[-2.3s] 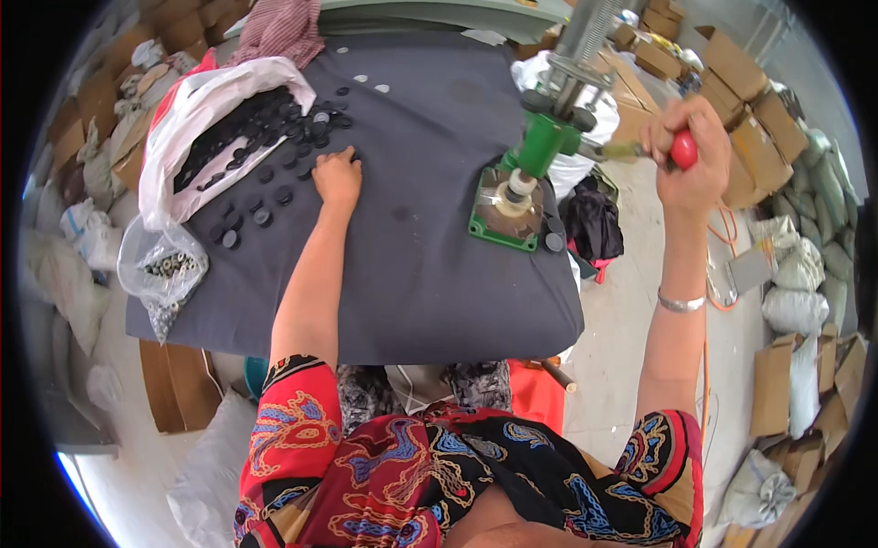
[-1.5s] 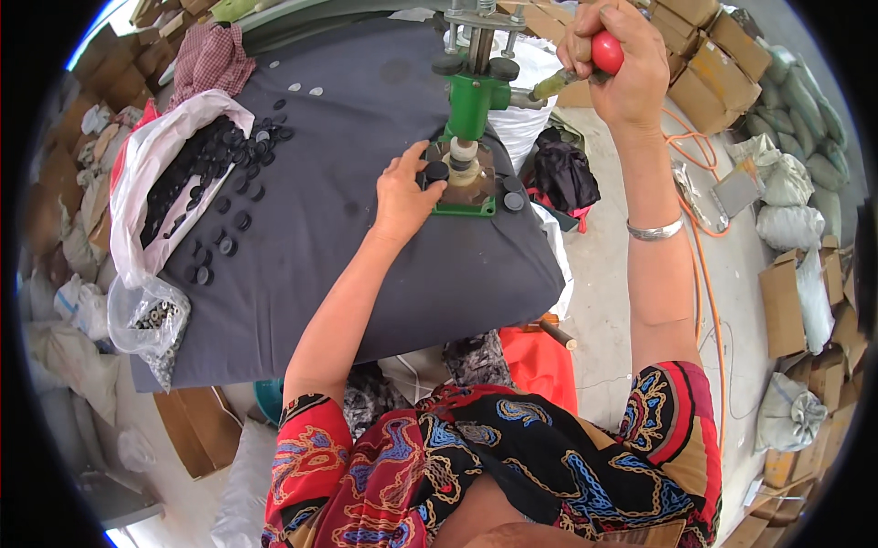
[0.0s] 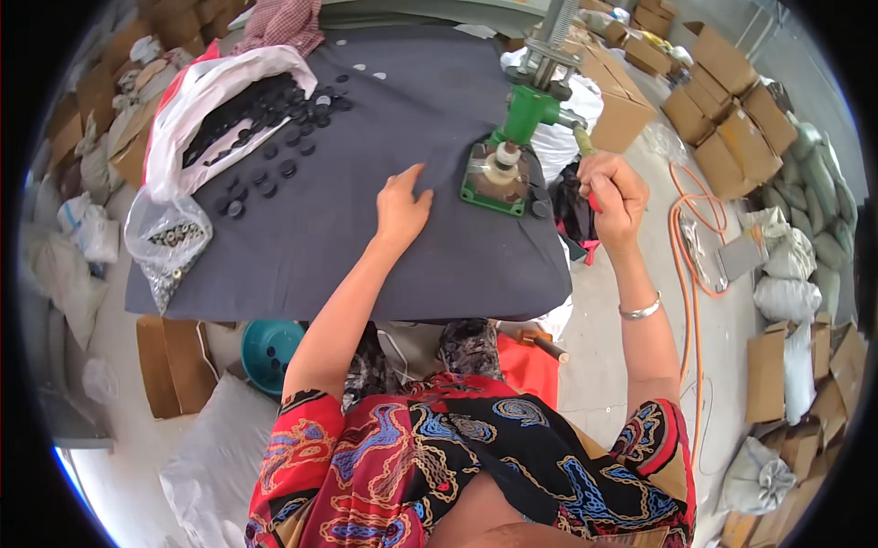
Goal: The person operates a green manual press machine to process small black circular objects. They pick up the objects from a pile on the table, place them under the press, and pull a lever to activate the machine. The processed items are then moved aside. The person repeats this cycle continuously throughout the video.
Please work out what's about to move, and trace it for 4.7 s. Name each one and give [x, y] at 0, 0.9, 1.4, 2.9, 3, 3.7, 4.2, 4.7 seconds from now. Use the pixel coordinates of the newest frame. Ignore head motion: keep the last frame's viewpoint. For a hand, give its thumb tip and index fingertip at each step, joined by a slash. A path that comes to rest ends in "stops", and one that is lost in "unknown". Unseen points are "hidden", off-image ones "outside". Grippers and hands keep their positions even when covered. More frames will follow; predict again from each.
press lever with red knob: [586, 153] [581, 172] [587, 176] [610, 107] [621, 104] stops
black round cap: [288, 169] [288, 169] [288, 169] [288, 169] [288, 169] [288, 169] [328, 159] [357, 178]
left hand: [428, 191]/[420, 166] [429, 201]/[432, 184] [427, 198]/[430, 185] [401, 207]/[401, 188] [360, 197]/[358, 177] [266, 169]/[247, 163] [329, 168]/[314, 155] [290, 168]/[286, 160]
right hand: [592, 177]/[592, 187] [565, 214]/[573, 220] [573, 221]/[587, 222] [628, 58]/[617, 69] [651, 51]/[633, 65] [660, 59]/[651, 75] [664, 59]/[655, 74] [660, 54]/[647, 65]

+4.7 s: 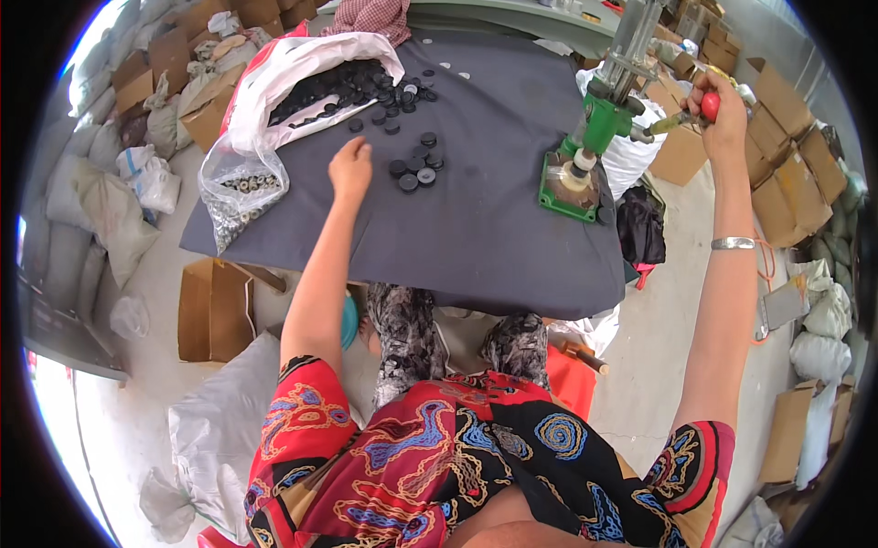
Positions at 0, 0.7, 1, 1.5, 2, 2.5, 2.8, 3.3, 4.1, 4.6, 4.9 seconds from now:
press lever with red knob: [680, 118] [679, 116] [675, 111] [676, 108] [677, 116] [668, 149] [651, 184] [670, 139] [676, 117] [676, 106] [679, 118]
black round cap: [407, 182] [414, 182] [402, 179] [557, 175] [567, 171] [566, 172] hidden hidden hidden hidden hidden
round cap with grey face: [427, 175] [427, 175] [427, 175] [427, 175] [427, 175] [427, 175] [427, 175] [434, 164] [479, 174] [571, 171] [575, 169]
left hand: [368, 146]/[364, 139] [418, 192]/[411, 177] [410, 188]/[398, 169] [560, 186]/[553, 151] [574, 181]/[562, 145] [573, 179]/[555, 141] [528, 182]/[526, 156] [438, 195]/[436, 175] [483, 183]/[476, 156] [568, 182]/[562, 143] [575, 179]/[561, 140]
right hand: [709, 71]/[698, 81] [709, 69]/[702, 80] [701, 60]/[693, 68] [705, 57]/[694, 66] [706, 69]/[694, 80] [696, 139]/[683, 151] [648, 210]/[644, 221] [699, 112]/[688, 122] [698, 71]/[686, 82] [703, 55]/[692, 69] [708, 74]/[697, 84]

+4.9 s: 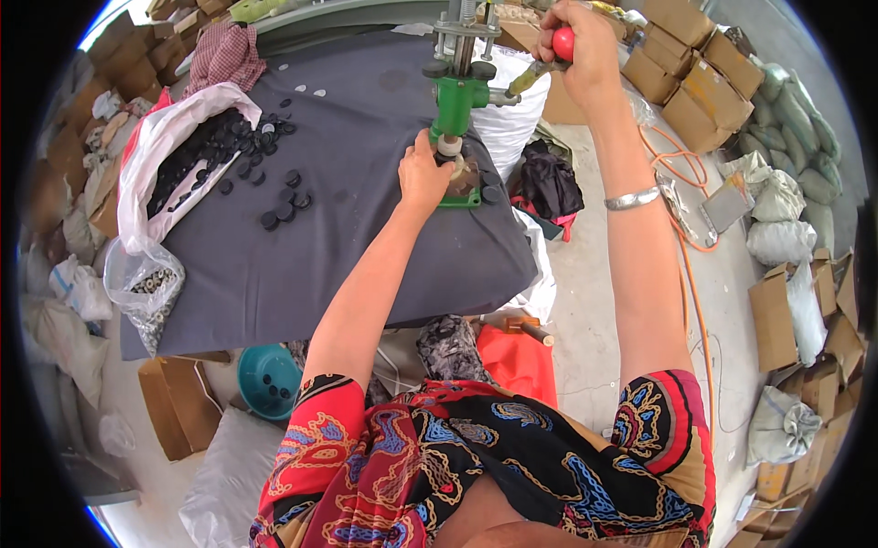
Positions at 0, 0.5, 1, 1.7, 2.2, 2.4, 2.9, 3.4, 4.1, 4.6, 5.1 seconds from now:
press lever with red knob: [539, 68] [521, 150] [531, 122] [535, 93] [539, 85] [534, 71] [540, 70] [538, 66] [533, 75] [522, 77] [523, 76]
black round cap: [300, 200] [300, 200] hidden hidden [328, 225] [325, 227] [328, 229] [359, 207] [497, 249] [481, 246] [413, 229]
left hand: [451, 166]/[426, 130] [405, 181]/[391, 150] [325, 203]/[307, 186] [322, 229]/[323, 212] [329, 231]/[322, 213] [324, 235]/[319, 216] [329, 236]/[325, 217] [360, 216]/[356, 198] [489, 249]/[506, 223] [479, 251]/[479, 234] [404, 233]/[399, 208]
right hand: [563, 7]/[553, 22] [520, 194]/[528, 203] [522, 122]/[528, 138] [546, 50]/[541, 67] [557, 34]/[548, 52] [559, 15]/[547, 33] [577, 7]/[563, 20] [566, 2]/[552, 11] outside/[556, 5] outside/[539, 1] outside/[543, 6]

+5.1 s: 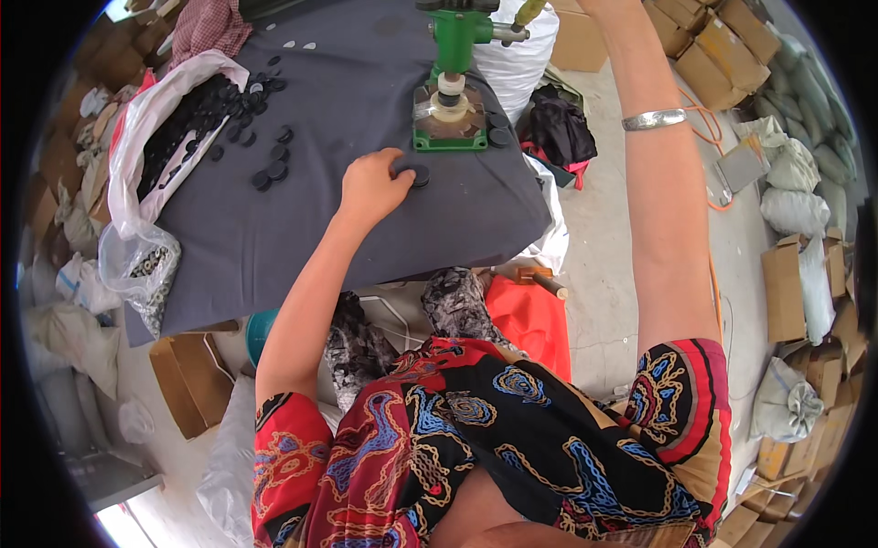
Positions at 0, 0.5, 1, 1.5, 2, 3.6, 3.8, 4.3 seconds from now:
press lever with red knob: [532, 8] [541, 1] outside [547, 10] [530, 79] outside outside [525, 83]
black round cap: [416, 175] [415, 169] [442, 102] [448, 99] hidden hidden hidden hidden
black round cap: [277, 170] [277, 170] [277, 170] [277, 170] hidden [446, 99] [450, 98] [421, 112]
left hand: [406, 180]/[400, 154] [424, 179]/[414, 133] [447, 113]/[425, 66] [461, 106]/[424, 65] [321, 150]/[311, 129] [448, 113]/[431, 74] [455, 108]/[434, 71] [430, 122]/[410, 85]
right hand: outside outside outside outside [536, 109]/[541, 122] outside outside [528, 132]/[529, 140]

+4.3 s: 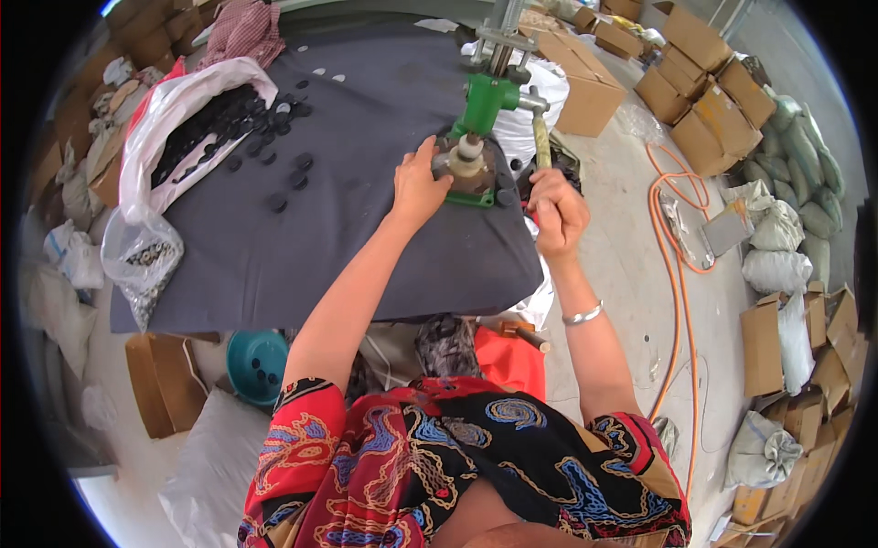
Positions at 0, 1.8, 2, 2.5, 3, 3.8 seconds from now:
press lever with red knob: [542, 153] [571, 79] [570, 89] [571, 87] [544, 152] [568, 89]
black round cap: [276, 201] [466, 153] [467, 152] [468, 152] [453, 160] hidden
left hand: [447, 174]/[433, 136] [471, 163]/[454, 125] [473, 165]/[451, 125] [476, 162]/[448, 121] [464, 166]/[440, 128] [320, 164]/[309, 156]
right hand: [539, 197]/[539, 204] [606, 23]/[597, 36] [608, 36]/[598, 50] [602, 37]/[588, 49] [531, 204]/[538, 209] [598, 45]/[589, 60]

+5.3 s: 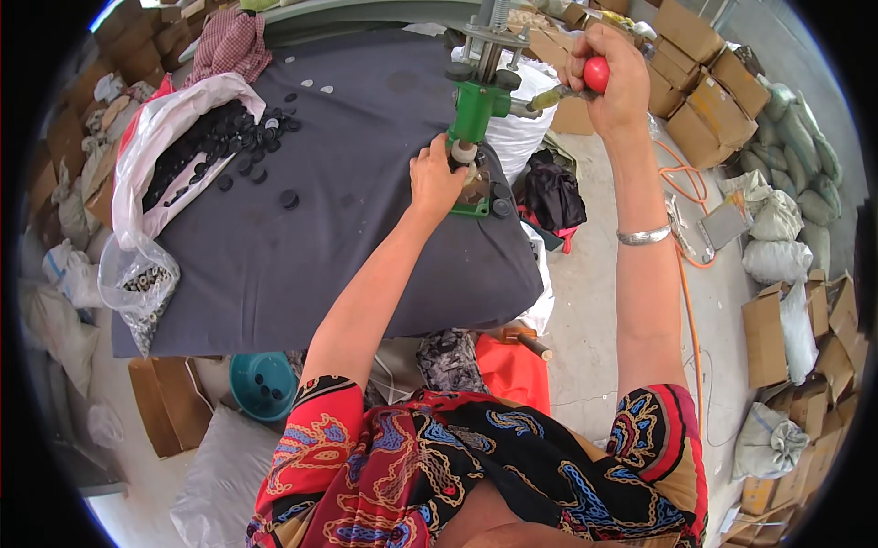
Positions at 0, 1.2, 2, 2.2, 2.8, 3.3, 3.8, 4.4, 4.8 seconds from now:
press lever with red knob: [562, 93] [560, 91] [563, 84] [559, 93] [531, 156] [555, 91] [568, 56] [554, 56] [554, 56]
black round cap: [288, 199] [291, 197] [458, 164] [458, 164] hidden hidden hidden hidden hidden
left hand: [463, 171]/[447, 137] [301, 203]/[280, 184] [460, 176]/[443, 133] [461, 172]/[442, 132] [418, 192]/[406, 163] [386, 225]/[379, 206] [395, 226]/[392, 209] [271, 167]/[258, 159] [268, 163]/[257, 157]
right hand: [592, 36]/[578, 53] [588, 36]/[578, 51] [596, 25]/[587, 44] [589, 37]/[575, 54] [515, 208]/[529, 211] [589, 36]/[572, 50] [587, 4]/[600, 3] [425, 254]/[427, 243] [430, 252]/[433, 246]

